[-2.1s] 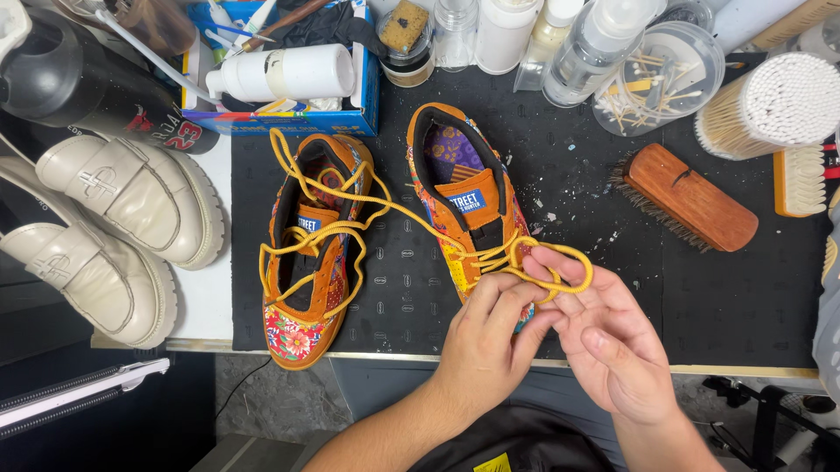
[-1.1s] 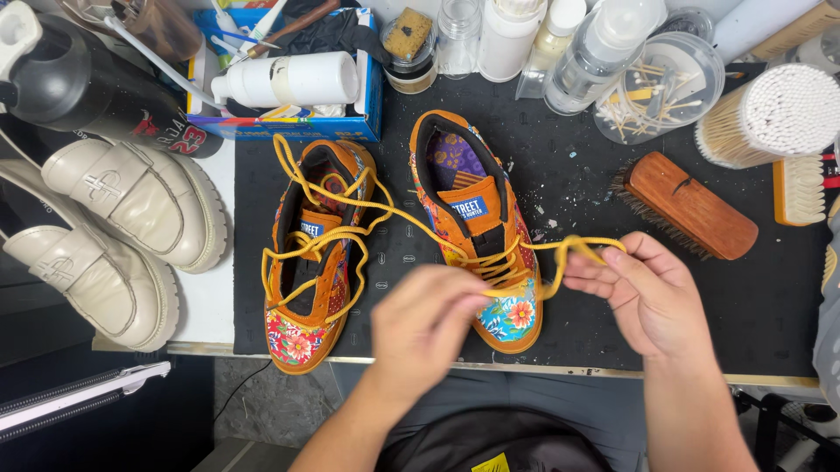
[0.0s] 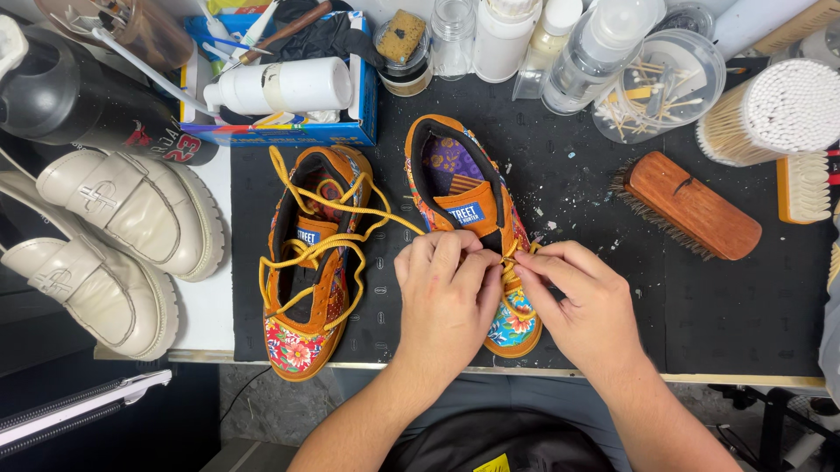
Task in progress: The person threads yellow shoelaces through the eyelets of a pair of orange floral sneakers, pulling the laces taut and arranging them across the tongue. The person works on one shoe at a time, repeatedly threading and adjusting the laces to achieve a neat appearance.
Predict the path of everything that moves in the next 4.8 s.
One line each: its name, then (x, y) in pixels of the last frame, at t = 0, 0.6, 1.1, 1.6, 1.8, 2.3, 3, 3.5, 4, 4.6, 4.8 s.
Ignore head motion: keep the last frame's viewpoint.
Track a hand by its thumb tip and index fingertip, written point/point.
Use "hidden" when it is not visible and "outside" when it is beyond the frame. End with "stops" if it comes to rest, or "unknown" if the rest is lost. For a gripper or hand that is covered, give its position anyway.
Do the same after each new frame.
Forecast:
yellow shoelace: (509, 269) (504, 266) (496, 265) (452, 262) (455, 263) (502, 276) (500, 268) (495, 266) (492, 268) stops
left hand: (498, 271)/(495, 258) (490, 266)/(491, 249) (470, 254)/(471, 247) outside/(6, 311) (256, 236)/(244, 224) (491, 270)/(510, 251) (480, 254)/(478, 228) (485, 258)/(481, 241) (484, 260)/(478, 243) stops
right hand: (522, 275)/(522, 256) (513, 265)/(531, 261) (494, 278)/(516, 251) (487, 291)/(516, 247) (489, 290)/(510, 242) (494, 292)/(502, 257) (514, 258)/(517, 243) (516, 256)/(518, 244) (511, 261)/(515, 249) (508, 262)/(512, 256) (507, 264)/(508, 255)

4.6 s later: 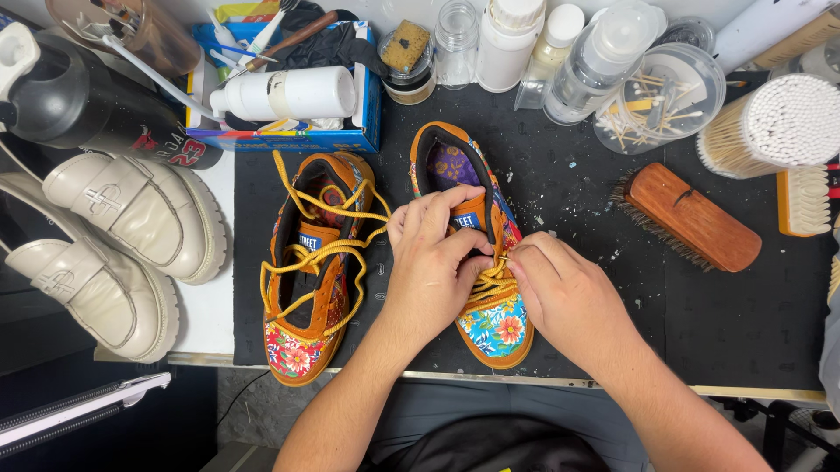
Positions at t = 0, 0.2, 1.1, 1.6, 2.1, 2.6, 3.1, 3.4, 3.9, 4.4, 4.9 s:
yellow shoelace: (496, 278) (494, 279) (494, 281) (494, 280) (494, 281) (474, 270) (467, 258) (461, 257) (475, 282) stops
left hand: (490, 266)/(483, 256) (491, 266)/(484, 256) (489, 271)/(484, 257) (488, 270)/(481, 254) (490, 263)/(485, 253) (328, 203)/(336, 198) (103, 191)/(99, 205) (84, 167)/(85, 173) (489, 284)/(465, 262) (486, 249)/(479, 240) (463, 206)/(454, 210)
right hand: (513, 269)/(517, 264) (512, 272)/(513, 262) (510, 261)/(517, 250) (514, 255)/(516, 247) (509, 256)/(487, 236) (526, 254)/(506, 242) (521, 257)/(498, 246) (523, 257)/(497, 248) (516, 272)/(494, 257) (509, 282)/(503, 266) (503, 297)/(512, 272)

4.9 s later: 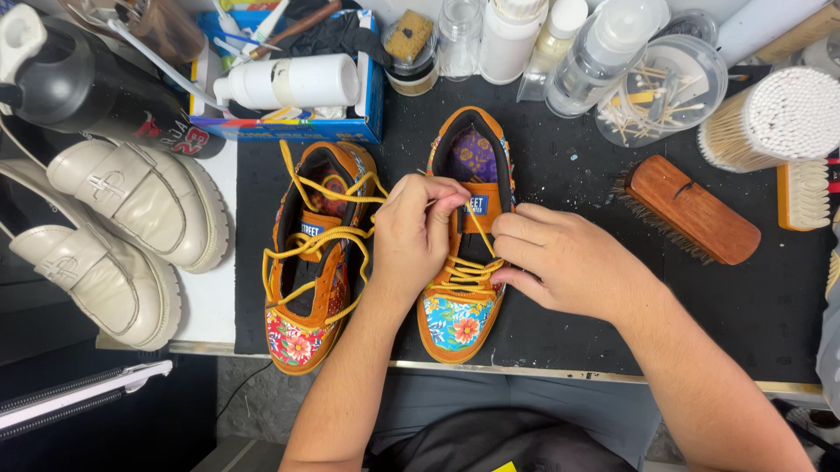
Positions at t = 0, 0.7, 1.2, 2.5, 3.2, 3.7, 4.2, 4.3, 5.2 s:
orange floral sneaker with blue toe: (467, 236) (484, 231) (481, 229) (492, 245) stops
yellow shoelace: (470, 267) (484, 260) (482, 260) (485, 246) (521, 238) (545, 262) (549, 274) (547, 275) (498, 266)
left hand: (460, 192)/(451, 196) (446, 198)/(440, 197) (450, 191)/(440, 184) (369, 251)/(383, 224) (381, 232)/(376, 213) (430, 244)/(428, 225) (564, 324)/(583, 337) (542, 314)/(561, 320) (482, 273)/(476, 256)
right hand: (498, 284)/(507, 258) (542, 255)/(516, 241) (526, 262)/(517, 252) (566, 261)/(563, 254) (619, 237)/(625, 225) (822, 284)/outside (513, 455)/(528, 437) (491, 448)/(502, 431) (525, 260)/(520, 245)

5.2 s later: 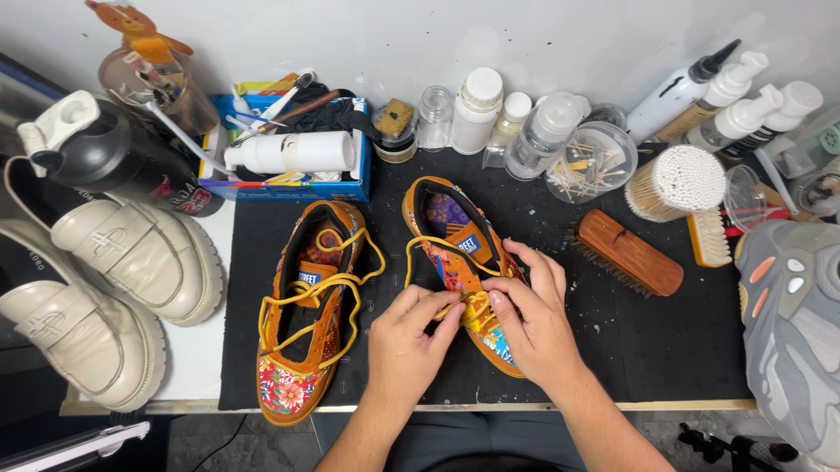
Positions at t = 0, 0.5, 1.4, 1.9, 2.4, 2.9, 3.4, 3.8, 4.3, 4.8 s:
yellow shoelace: (472, 299) (473, 299) (478, 280) (482, 292) (471, 304) (473, 302) (470, 303) (468, 301) stops
left hand: (459, 307)/(454, 291) (457, 301)/(452, 291) (476, 311)/(479, 304) (476, 310)/(479, 299) (466, 302)/(484, 273) (463, 295)/(470, 280) (447, 301)/(467, 279) (451, 300)/(466, 276) (459, 288)/(470, 273) (457, 286)/(468, 270)
right hand: (494, 295)/(489, 283) (475, 310)/(482, 292) (488, 297)/(480, 291) (492, 297)/(482, 290) (479, 311)/(482, 294) (480, 305)/(481, 295) (485, 291)/(476, 274) (476, 289)/(470, 274) (482, 280)/(473, 267) (481, 278)/(478, 272)

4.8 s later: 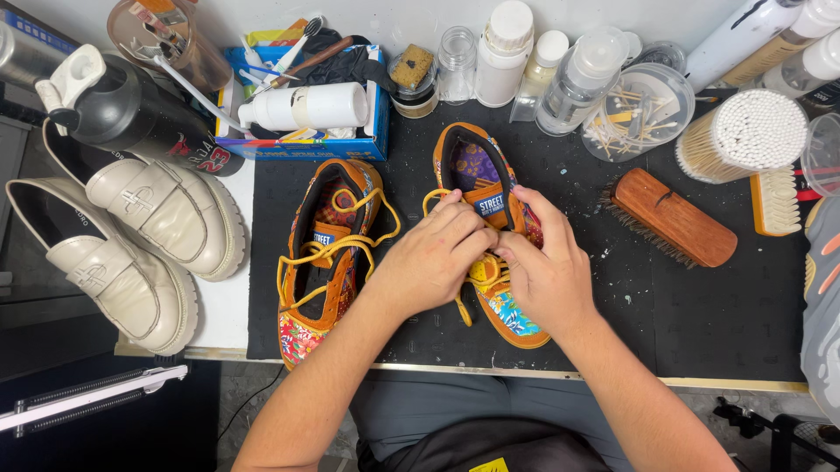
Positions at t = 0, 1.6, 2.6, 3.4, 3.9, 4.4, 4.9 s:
yellow shoelace: (491, 267) (523, 254) (515, 247) (512, 246) (503, 249) (497, 252) (492, 252)
left hand: (476, 258)/(488, 241) (479, 249)/(484, 243) (494, 240)/(489, 236) (484, 255)/(480, 247) (475, 253)/(466, 242) (465, 260)/(466, 248) (468, 259)/(461, 247)
right hand: (503, 249)/(500, 242) (711, 180)/(724, 170) (548, 213)/(553, 215) (534, 222)/(538, 212) (533, 236)/(525, 236) (491, 281)/(476, 269) (501, 273)/(489, 260)

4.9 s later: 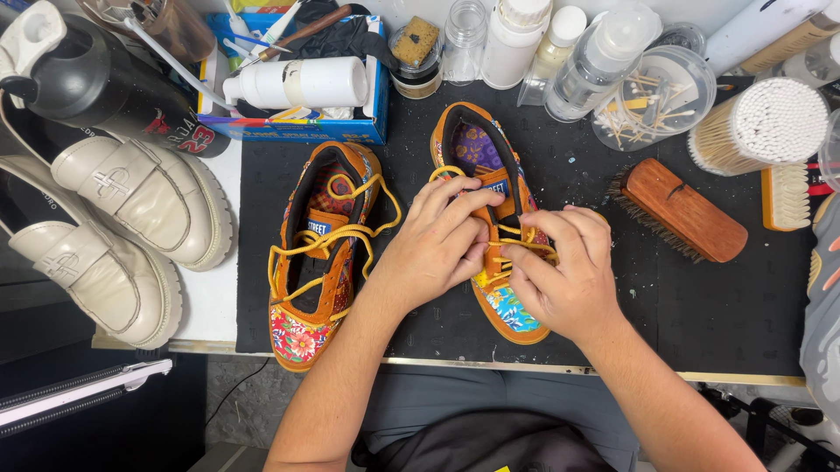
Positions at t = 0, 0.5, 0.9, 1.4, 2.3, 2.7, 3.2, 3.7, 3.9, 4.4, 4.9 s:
yellow shoelace: (509, 241) (506, 241) (503, 235) (505, 232) (498, 248) (500, 250) (500, 252) (503, 249) (513, 245) (519, 241) (535, 233)
left hand: (482, 248)/(476, 236) (485, 239)/(478, 226) (485, 237)/(478, 227) (485, 240)/(476, 233) (472, 235)/(478, 226) (486, 267)/(481, 251) (489, 261)/(481, 242) (483, 239)/(489, 205) (501, 213)/(500, 195) (497, 210)/(492, 208) (527, 241)/(513, 227)
right hand: (517, 263)/(506, 250) (492, 267)/(480, 245) (490, 261)/(491, 243) (496, 261)/(489, 242) (513, 266)/(512, 259) (523, 249)/(516, 227) (516, 240)/(505, 219) (521, 249)/(526, 231) (532, 235)/(545, 228) (566, 216)/(570, 218) (567, 228)/(591, 213)

